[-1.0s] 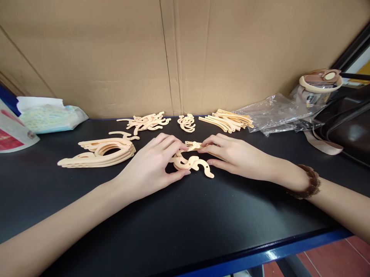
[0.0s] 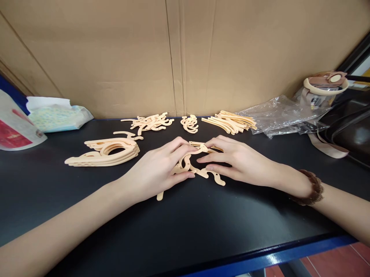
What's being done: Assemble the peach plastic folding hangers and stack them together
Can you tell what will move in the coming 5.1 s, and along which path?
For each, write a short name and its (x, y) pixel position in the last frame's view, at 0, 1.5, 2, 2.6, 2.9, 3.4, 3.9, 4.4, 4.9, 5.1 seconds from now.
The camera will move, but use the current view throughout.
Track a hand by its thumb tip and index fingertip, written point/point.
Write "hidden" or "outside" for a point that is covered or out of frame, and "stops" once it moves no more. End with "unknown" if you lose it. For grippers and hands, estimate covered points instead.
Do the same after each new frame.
peach plastic hanger hook: (188, 153) (183, 143) (176, 145) (199, 169) (219, 128) (219, 129) (225, 124) (227, 122) (226, 125) (226, 126)
peach grooved hanger arm: hidden (209, 151) (210, 152) (212, 153) (212, 153) (212, 153) (212, 153) (218, 155) (182, 111) (187, 121)
peach notched hanger end piece: (175, 175) (173, 166) (172, 164) (177, 176) (175, 169) (177, 155) (180, 179) stops
left hand: (194, 173)/(196, 152) (190, 158)/(189, 141) (177, 134)/(181, 140) (193, 148)/(201, 163) (193, 164)/(196, 147) (195, 151)/(187, 167) (191, 157)/(191, 160) (196, 149)/(195, 154) (163, 69)/(169, 96) (193, 122)/(191, 136)
right hand: (208, 168)/(198, 163) (217, 150)/(219, 154) (215, 147)/(217, 154) (210, 159)/(203, 159) (211, 148)/(214, 144) (212, 145)/(213, 139) (217, 135)/(218, 131) (220, 132)/(220, 129) (218, 137)/(220, 134) (216, 140)/(221, 139)

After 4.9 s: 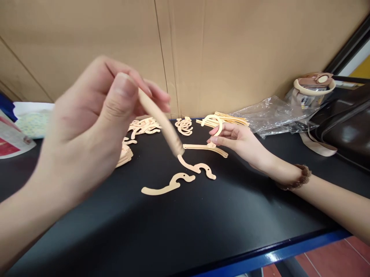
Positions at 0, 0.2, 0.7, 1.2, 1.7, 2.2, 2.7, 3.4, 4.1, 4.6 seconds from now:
peach plastic hanger hook: (218, 128) (217, 129) (212, 140) (206, 153) (207, 157) (209, 157) (210, 151) (210, 155) (211, 156) (186, 123)
peach grooved hanger arm: (162, 122) (174, 128) (183, 166) (163, 179) (162, 183) (166, 183) (164, 177) (166, 181) (168, 181) (150, 166)
left hand: (143, 80)/(153, 105) (181, 128)/(180, 141) (200, 173)/(176, 183) (204, 186)/(181, 192) (207, 195)/(193, 187) (197, 189)/(195, 184) (199, 185)/(194, 180) (201, 190)/(198, 183) (198, 188)/(196, 186) (178, 155)/(184, 142)
right hand: (210, 140)/(212, 136) (207, 143)/(213, 142) (205, 159)/(214, 154) (202, 171)/(210, 162) (199, 182)/(214, 169) (199, 179)/(213, 169) (205, 170)/(212, 161) (205, 177)/(208, 165) (199, 179)/(212, 168) (209, 142)/(209, 138)

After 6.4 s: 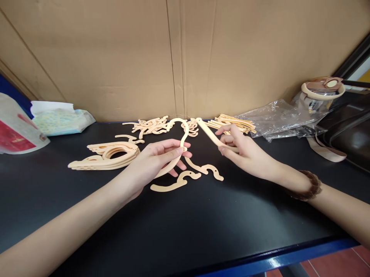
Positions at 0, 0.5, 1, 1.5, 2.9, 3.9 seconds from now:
peach plastic hanger hook: (184, 129) (185, 128) (193, 131) (205, 140) (206, 142) (205, 149)
peach grooved hanger arm: (166, 168) (168, 167) (173, 170) (176, 179) (180, 176) (175, 179)
peach grooved hanger arm: (212, 136) (229, 140) (207, 160) (211, 166) (211, 165) (218, 175)
left hand: (188, 148)/(192, 148) (189, 149)/(192, 149) (197, 154)/(200, 152) (202, 166)/(210, 165) (201, 165)/(207, 169) (206, 174)/(210, 179)
right hand: (219, 148)/(215, 140) (225, 141)/(227, 146) (210, 168)/(200, 164) (212, 171)/(201, 162) (209, 167)/(207, 163) (211, 160)/(219, 173)

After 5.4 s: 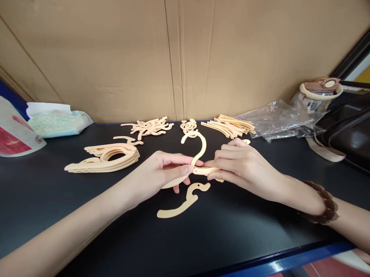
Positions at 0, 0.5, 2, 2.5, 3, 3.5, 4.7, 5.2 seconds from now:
peach plastic hanger hook: (201, 143) (210, 112) (265, 111) (262, 113) (253, 118) (247, 117) (224, 139) (218, 147)
peach grooved hanger arm: (175, 182) (194, 152) (220, 145) (219, 147) (214, 154) (209, 165) (205, 167) (204, 167)
peach grooved hanger arm: (212, 171) (219, 146) (289, 160) (286, 161) (280, 164) (272, 161) (270, 154) (249, 148)
peach notched hanger end piece: (208, 174) (208, 174) (198, 172) (181, 158) (168, 164) (180, 167) hidden hidden
left hand: (198, 167)/(204, 168) (191, 159)/(195, 139) (196, 176)/(204, 165) (181, 157)/(185, 163) (188, 159)/(178, 171) (199, 172)/(178, 176) (198, 173)/(179, 166) (197, 172)/(180, 162)
right hand: (209, 173)/(203, 169) (215, 150)/(226, 157) (218, 149)/(208, 142) (217, 150)/(208, 146) (213, 157)/(203, 151) (210, 168)/(199, 162) (211, 172)/(195, 164) (209, 172)/(196, 167)

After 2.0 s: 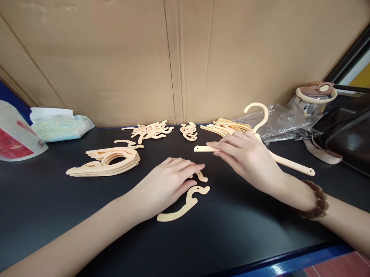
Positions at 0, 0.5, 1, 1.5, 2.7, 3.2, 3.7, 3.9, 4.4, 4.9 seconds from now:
peach plastic hanger hook: (262, 115) (259, 117) (251, 121) (245, 121) (223, 142) (217, 150) (233, 118) (238, 111) (226, 125) (216, 137)
peach grooved hanger arm: (220, 148) (219, 150) (214, 157) (209, 167) (205, 170) (204, 170) (205, 154) (207, 150) (200, 167) (199, 187)
peach grooved hanger arm: (286, 162) (283, 163) (277, 166) (270, 164) (267, 156) (247, 151) (264, 145) (239, 143) (229, 154) (224, 164)
peach notched hanger end piece: (198, 175) (181, 161) (169, 167) (180, 170) hidden hidden (174, 155) (177, 152) (178, 145) (188, 175)
left hand: (196, 179)/(204, 167) (181, 160)/(185, 166) (188, 162)/(179, 174) (199, 175)/(179, 179) (198, 176)/(179, 169) (197, 174)/(180, 165) (183, 158)/(172, 161) (176, 154)/(177, 156) (174, 156)/(192, 153) (183, 178)/(206, 182)
right hand: (218, 151)/(208, 146) (216, 153)/(208, 149) (212, 160)/(202, 154) (210, 170)/(199, 165) (211, 174)/(195, 166) (209, 175)/(196, 169) (215, 158)/(215, 148) (223, 149)/(221, 138) (216, 162)/(213, 151) (211, 173)/(206, 150)

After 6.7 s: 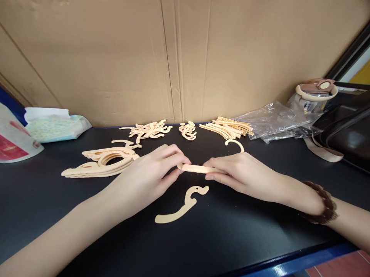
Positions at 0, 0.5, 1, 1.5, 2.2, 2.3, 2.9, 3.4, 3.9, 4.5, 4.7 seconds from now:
peach plastic hanger hook: (237, 145) (302, 178) (306, 206) (285, 176) (290, 155) (289, 155) (286, 154) (267, 145) (268, 143) (261, 141) (254, 142)
peach grooved hanger arm: (205, 169) (208, 166) (224, 171) (224, 169) (220, 175) (220, 175) (216, 170) (213, 176) (213, 181) stops
peach grooved hanger arm: (239, 154) (257, 154) (275, 143) (320, 184) (303, 185) (304, 185) (281, 173) (275, 171) (270, 169) (275, 173) (277, 176)
peach notched hanger end piece: (178, 166) (179, 172) (186, 180) (182, 180) (186, 168) (186, 166) (181, 172) (184, 176) (189, 183) stops
left hand: (182, 168)/(187, 170) (192, 175)/(186, 180) (204, 188)/(192, 194) (193, 184)/(182, 193) (191, 163)/(192, 171) (192, 163)/(192, 170) (188, 162)/(181, 177) (190, 182)/(181, 183) (203, 190)/(180, 191) (204, 193)/(180, 195) (202, 192)/(178, 195)
right hand: (207, 177)/(208, 178) (223, 160)/(218, 170) (210, 175)/(201, 172) (218, 169)/(206, 171) (211, 169)/(210, 177) (209, 166)/(204, 170) (207, 174)/(207, 174) (205, 182)/(195, 178) (203, 186)/(205, 190) (204, 189)/(206, 194) (204, 190)/(210, 197)

